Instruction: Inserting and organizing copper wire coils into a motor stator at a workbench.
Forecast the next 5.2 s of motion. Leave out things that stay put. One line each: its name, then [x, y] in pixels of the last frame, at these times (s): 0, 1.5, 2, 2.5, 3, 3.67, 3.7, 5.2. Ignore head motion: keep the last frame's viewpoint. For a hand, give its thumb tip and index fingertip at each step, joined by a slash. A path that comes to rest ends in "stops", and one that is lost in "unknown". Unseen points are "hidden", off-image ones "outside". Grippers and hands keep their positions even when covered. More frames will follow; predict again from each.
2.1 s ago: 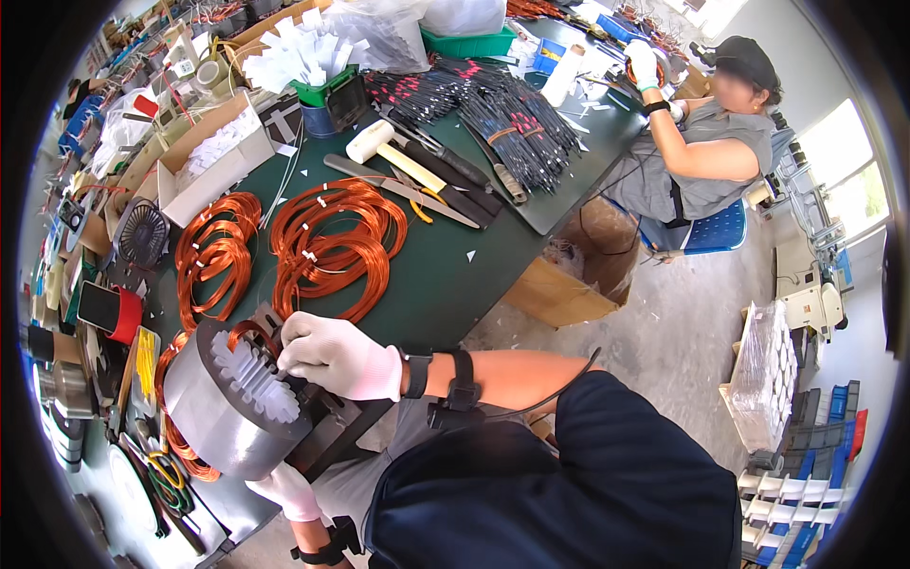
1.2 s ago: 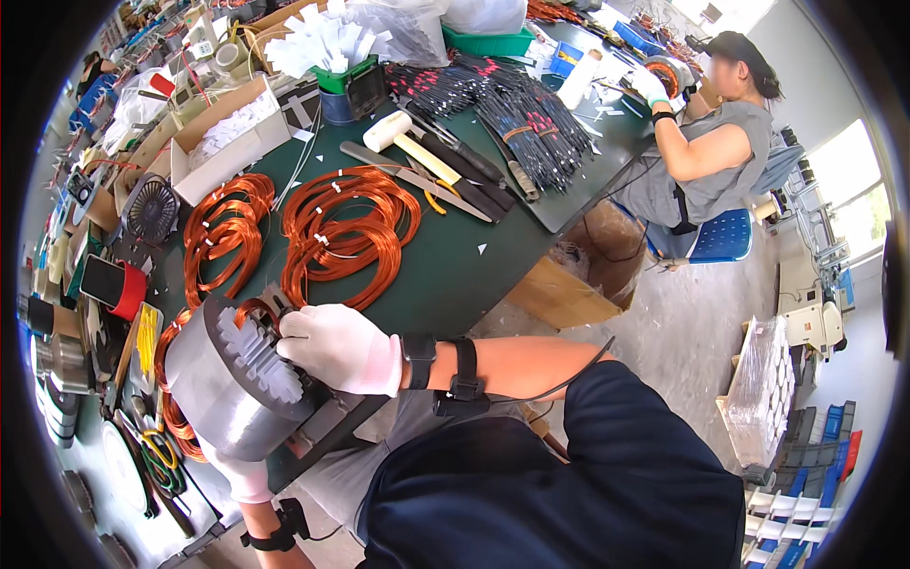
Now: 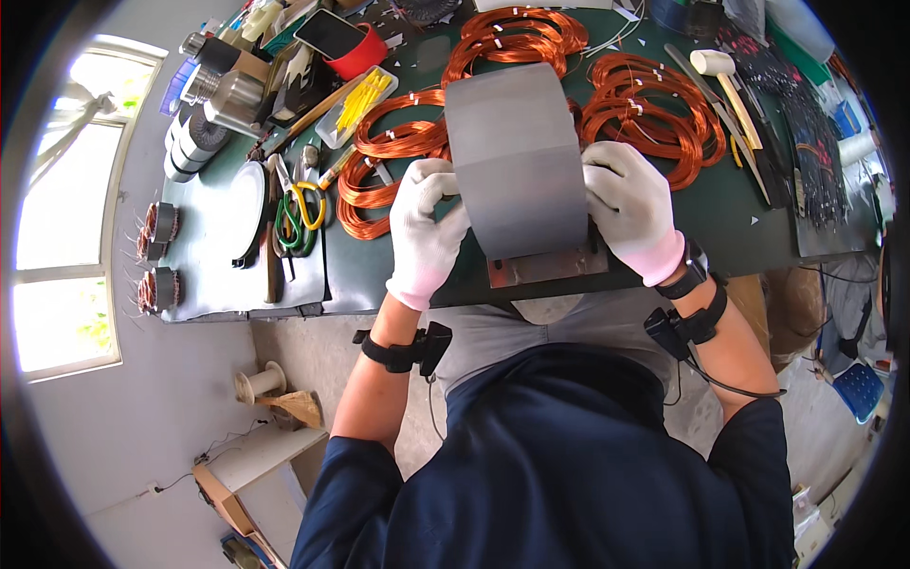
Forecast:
left hand: [474, 206]/[469, 188] [430, 162]/[428, 136] [392, 148]/[411, 135] [480, 207]/[480, 161] [484, 205]/[479, 162] [405, 243]/[392, 226] [399, 243]/[383, 227] [441, 235]/[441, 203]
right hand: [585, 186]/[577, 173] [426, 343]/[434, 321] [473, 333]/[468, 290] [372, 385]/[368, 372] [397, 372]/[370, 360] [649, 184]/[636, 182] [642, 188]/[629, 185] [614, 185]/[610, 154]

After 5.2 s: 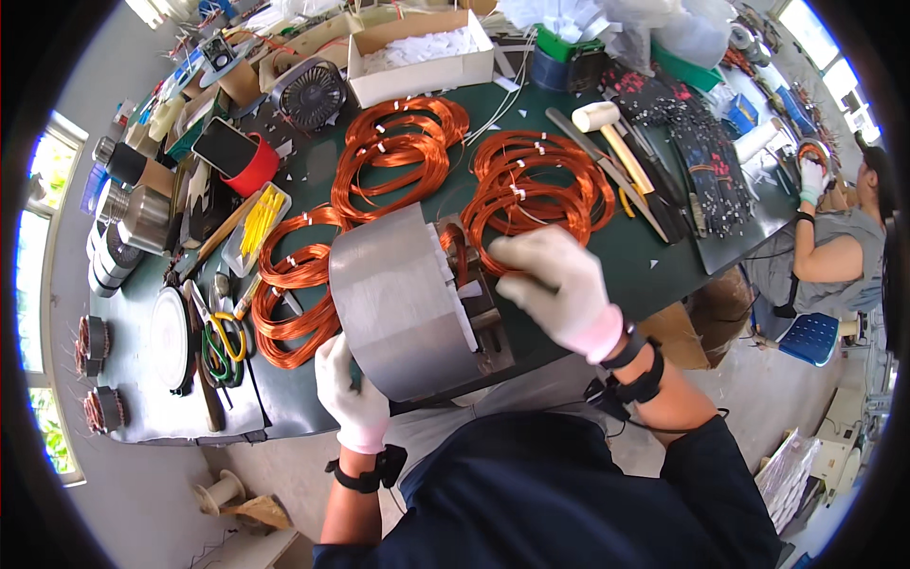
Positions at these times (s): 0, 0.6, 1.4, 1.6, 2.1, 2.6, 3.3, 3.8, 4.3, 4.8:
copper wire coil: [523, 228] [529, 210] [612, 112] [601, 73] [623, 177] [744, 126] [824, 259] [850, 338] [587, 408] [475, 344]
left hand: [357, 354]/[350, 326] [333, 350]/[317, 321] [276, 351]/[252, 303] [291, 222]/[243, 103] [436, 137]/outside [602, 84]/[705, 1] unknown
right hand: [508, 283]/[498, 257] [555, 183]/[546, 172] [653, 116]/[638, 96] [691, 97]/[663, 48] [713, 157]/[691, 119] [760, 101]/[747, 63] [758, 96]/[746, 62] [768, 168]/[810, 100] [510, 274]/[476, 288] [562, 293]/[548, 257]

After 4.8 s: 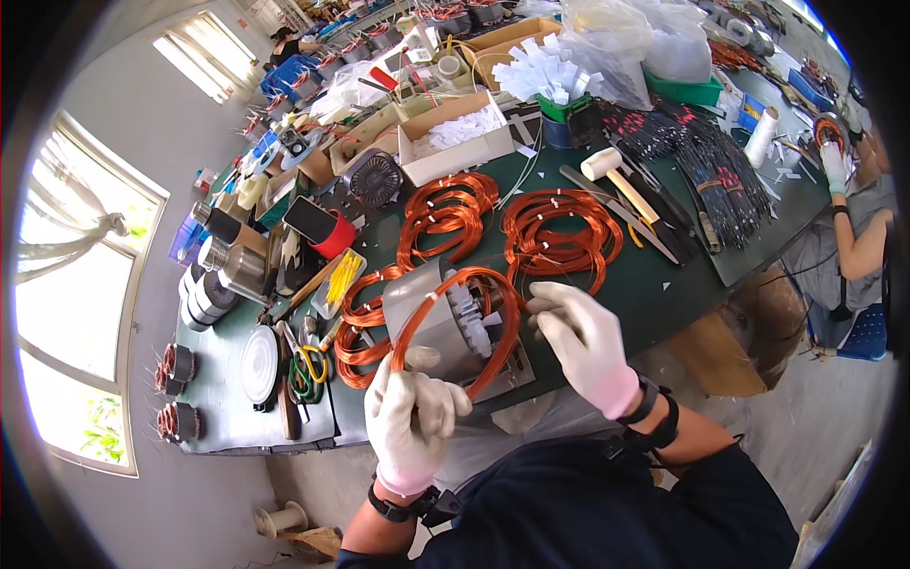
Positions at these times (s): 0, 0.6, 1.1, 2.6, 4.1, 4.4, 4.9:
copper wire coil: [456, 334] [462, 351] [472, 340] [485, 305] [474, 321] [455, 310] [471, 312]
left hand: [386, 370]/[426, 361] [445, 361]/[459, 342] [444, 343]/[438, 327] [414, 403]/[390, 357] [394, 386]/[383, 356] [395, 397]/[388, 369] [362, 342]/[377, 328]
right hand: [547, 312]/[534, 286] [478, 351]/[441, 325] [496, 349]/[483, 320] [504, 328]/[523, 231] [526, 284]/[520, 269] [489, 294]/[485, 274] [502, 336]/[488, 273]

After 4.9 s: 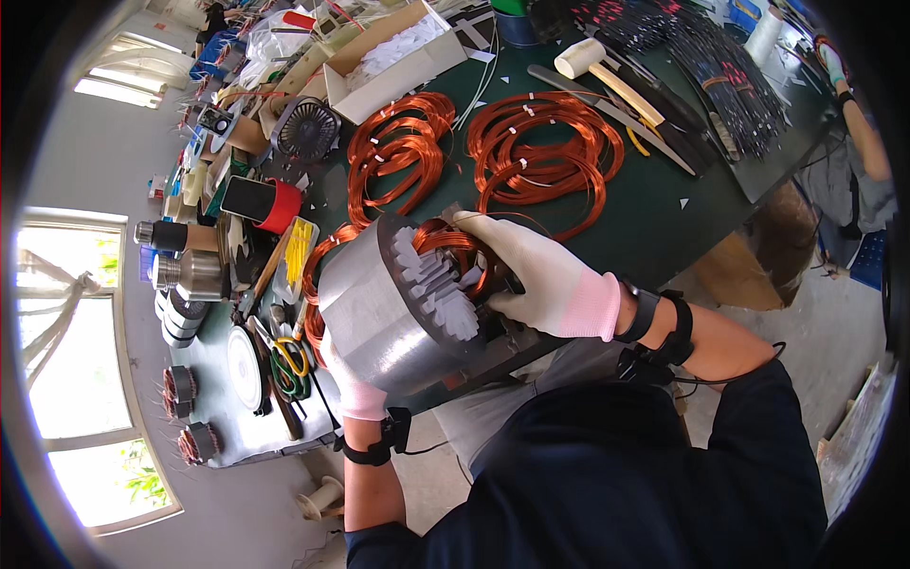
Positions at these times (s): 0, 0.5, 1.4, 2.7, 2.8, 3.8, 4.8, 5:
copper wire coil: [452, 256] [434, 247] [444, 249] [470, 244] stops
left hand: [335, 318]/[349, 297] [358, 313]/[375, 296] [375, 266]/[387, 245] [375, 277]/[372, 266] [370, 305]/[363, 287] [438, 338]/[412, 303] [409, 358]/[376, 327] [397, 369]/[362, 342]
right hand: [492, 291]/[460, 215] [469, 268]/[441, 240] [434, 244]/[446, 225] [396, 188]/[401, 191] [448, 211]/[441, 200] [551, 298]/[533, 281] [533, 290]/[495, 246] outside

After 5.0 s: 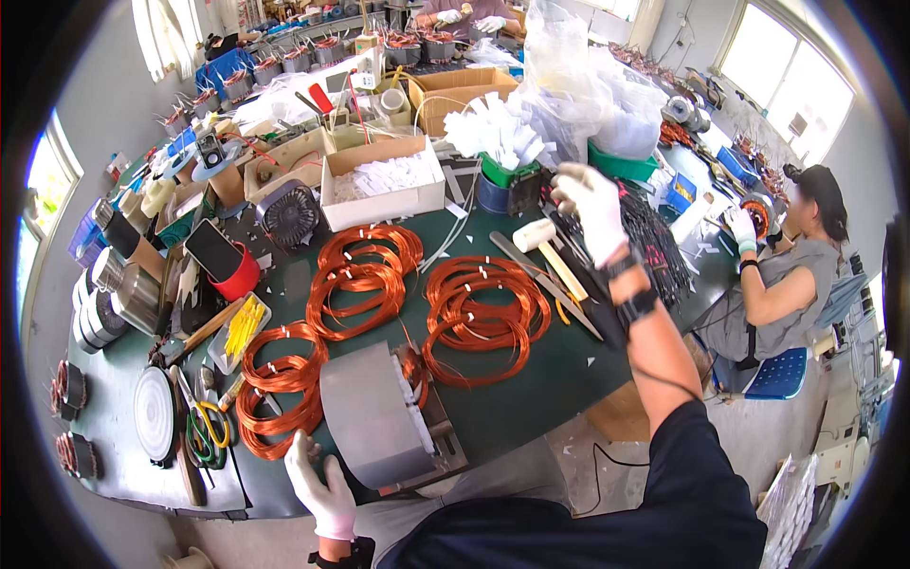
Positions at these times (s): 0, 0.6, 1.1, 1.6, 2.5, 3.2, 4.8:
white insulation strip: hidden [555, 168] [404, 480] [387, 495] [465, 396] [418, 409] [413, 410]
left hand: [322, 466]/[295, 434] [328, 464]/[303, 435] [367, 493]/[342, 457] [390, 497]/[380, 477] [321, 454]/[313, 433] [361, 477]/[347, 458] [376, 493]/[362, 467]
right hand: [557, 188]/[555, 175] [574, 184]/[574, 183] [450, 478]/[438, 469] [418, 505]/[412, 491] [480, 401]/[479, 390] [442, 417]/[432, 407] [432, 419]/[424, 406]

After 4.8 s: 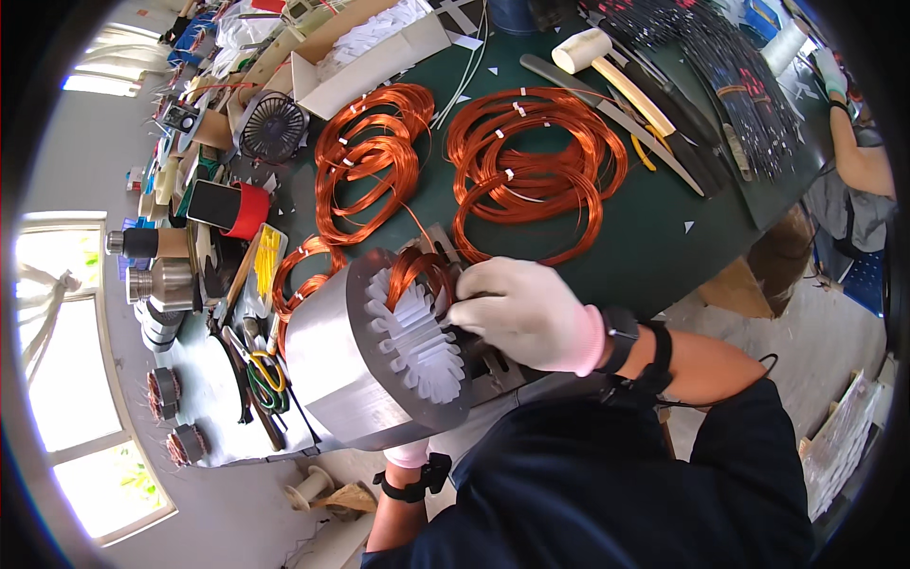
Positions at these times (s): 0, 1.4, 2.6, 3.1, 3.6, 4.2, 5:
copper wire coil: [528, 220] [528, 220] [561, 179] [560, 173] [340, 325] hidden [514, 447]
left hand: [438, 405]/[418, 380] [396, 401]/[378, 375] [279, 414]/[249, 384] [283, 418]/[248, 374] [202, 247]/[189, 177] unknown
right hand: [473, 329]/[457, 317] [468, 323]/[459, 316] [567, 107]/[564, 95] [576, 108]/[563, 98] [490, 349]/[457, 250] [473, 377]/[462, 302] [521, 300]/[490, 296]

